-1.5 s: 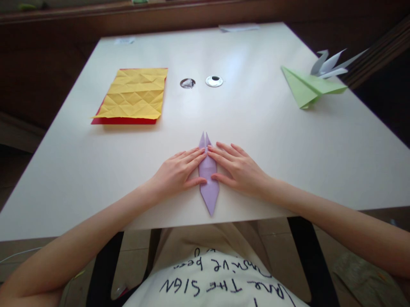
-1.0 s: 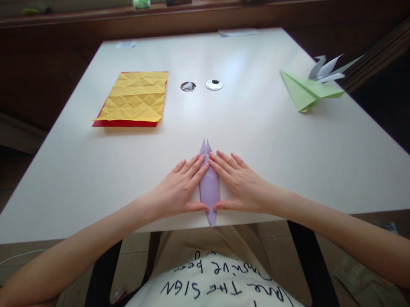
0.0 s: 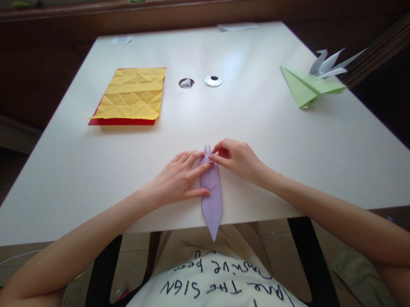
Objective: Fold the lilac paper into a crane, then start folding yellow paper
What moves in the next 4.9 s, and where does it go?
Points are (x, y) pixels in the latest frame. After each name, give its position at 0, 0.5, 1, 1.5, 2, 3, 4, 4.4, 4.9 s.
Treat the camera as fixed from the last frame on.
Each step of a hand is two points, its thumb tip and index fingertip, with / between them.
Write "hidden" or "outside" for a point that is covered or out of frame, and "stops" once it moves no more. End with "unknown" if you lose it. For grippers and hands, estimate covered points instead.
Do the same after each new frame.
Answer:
folded lilac origami paper: (211, 190) (211, 188) (198, 190) (198, 194) (198, 193) (200, 193) (201, 191) (200, 177) (201, 166)
left hand: (210, 193)/(213, 164) (209, 161)/(204, 143) (217, 162)/(215, 167) (214, 161)/(214, 166) (214, 164)/(214, 168) (216, 168)/(214, 176) (213, 163)/(203, 179) (205, 155)/(198, 170) (205, 155)/(193, 133)
right hand: (210, 156)/(214, 155) (207, 150)/(212, 150) (206, 153)/(213, 155) (208, 155)/(215, 156) (207, 156)/(212, 148) (211, 147)/(211, 149) (222, 136)/(228, 157) (207, 155)/(214, 168) (207, 159)/(216, 144)

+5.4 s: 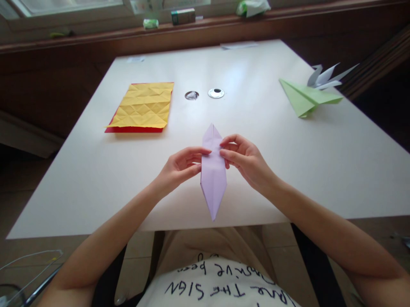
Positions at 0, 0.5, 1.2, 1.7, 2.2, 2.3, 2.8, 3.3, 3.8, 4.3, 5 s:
folded lilac origami paper: (213, 171) (202, 161) (207, 162) (209, 166) (209, 164) (209, 165) (208, 165) (215, 177) (205, 169) (209, 169) (206, 158)
left hand: (206, 166)/(210, 155) (200, 155)/(198, 154) (209, 168)/(200, 166) (203, 159)/(196, 162) (205, 159)/(195, 162) (205, 159)/(195, 161) (208, 160)/(207, 157) (217, 176)/(218, 174) (203, 157)/(206, 171) (207, 159)/(208, 173) (203, 158)/(190, 158)
right hand: (220, 151)/(224, 147) (212, 166)/(211, 156) (212, 163)/(215, 161) (213, 157)/(220, 161) (213, 156)/(220, 161) (213, 155)/(221, 157) (211, 159)/(221, 155) (217, 154)/(223, 159) (210, 159)/(214, 163) (208, 162)/(207, 173) (213, 158)/(214, 157)

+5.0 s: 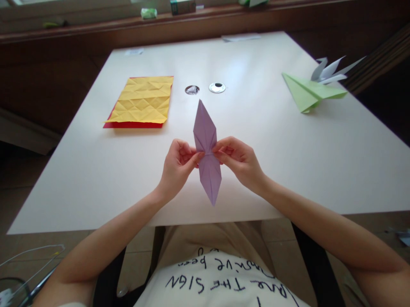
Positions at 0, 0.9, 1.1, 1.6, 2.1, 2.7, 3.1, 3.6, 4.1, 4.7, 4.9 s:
folded lilac origami paper: (208, 153) (207, 133) (206, 132) (208, 137) (209, 139) (209, 168) (208, 167) (217, 164) (213, 172) (222, 191) (225, 194)
left hand: (204, 154)/(191, 153) (203, 161)/(201, 150) (202, 161)/(202, 152) (205, 163)/(208, 154) (203, 163)/(208, 157) (203, 152)/(201, 147) (203, 151)/(201, 146) (201, 151)/(210, 153) (208, 163)/(207, 155) (204, 168)/(210, 165) (205, 170)/(212, 166)
right hand: (215, 154)/(216, 153) (217, 161)/(217, 149) (216, 162)/(221, 144) (216, 163)/(222, 151) (218, 163)/(215, 163) (220, 152)/(213, 145) (215, 156)/(213, 143) (223, 151)/(224, 148) (215, 163)/(218, 157) (224, 164)/(218, 168) (225, 165)/(220, 171)

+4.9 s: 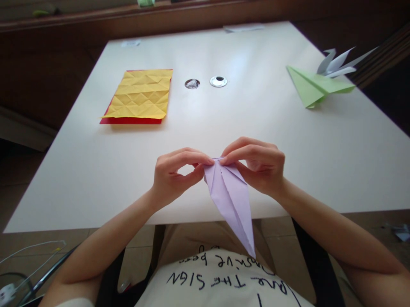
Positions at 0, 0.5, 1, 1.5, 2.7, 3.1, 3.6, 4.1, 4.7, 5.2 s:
folded lilac origami paper: (228, 194) (217, 181) (214, 180) (211, 174) (212, 173) (208, 172) (207, 167) (215, 156) (217, 158) (213, 155)
left hand: (206, 168)/(215, 164) (202, 158)/(211, 147) (212, 164)/(217, 162) (209, 165)/(214, 161) (218, 163)/(218, 168) (215, 160)/(217, 167) (220, 169)/(221, 170) (223, 176)/(223, 181) (221, 166)/(224, 173) (212, 156)/(209, 165)
right hand: (228, 163)/(223, 169) (230, 161)/(221, 170) (225, 168)/(215, 181) (219, 166)/(215, 156) (216, 153)/(219, 155) (212, 156)/(224, 165) (214, 154)/(223, 164) (223, 143)/(233, 155) (215, 153)/(219, 160) (213, 159)/(211, 154)

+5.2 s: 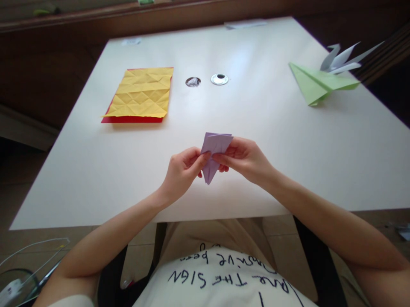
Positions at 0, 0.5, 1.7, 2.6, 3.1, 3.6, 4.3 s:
folded lilac origami paper: (214, 153) (213, 157) (226, 155) (203, 138) (211, 154) (213, 157) (220, 171)
left hand: (213, 155)/(210, 163) (219, 162)/(217, 172) (219, 174)/(223, 182) (206, 148)/(211, 132) (217, 163)/(215, 164) (223, 173)/(224, 178) (226, 188)/(227, 196)
right hand: (214, 157)/(212, 153) (216, 160)/(220, 164) (230, 140)/(228, 148) (213, 168)/(210, 151) (221, 154)/(224, 164) (216, 160)/(222, 168) (226, 150)/(220, 168)

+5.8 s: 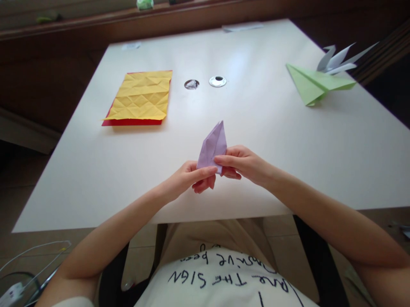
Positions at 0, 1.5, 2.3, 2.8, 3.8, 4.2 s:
folded lilac origami paper: (213, 150) (211, 163) (205, 137) (212, 136) (214, 147) (212, 154)
left hand: (216, 166)/(210, 187) (210, 155)/(209, 171) (195, 144)/(190, 142) (195, 146)/(196, 145) (207, 154)/(207, 152) (207, 157)/(207, 157)
right hand: (213, 159)/(224, 174) (213, 164)/(220, 179) (228, 141)/(225, 149) (221, 147)/(222, 145) (218, 152)/(219, 155) (217, 155)/(219, 159)

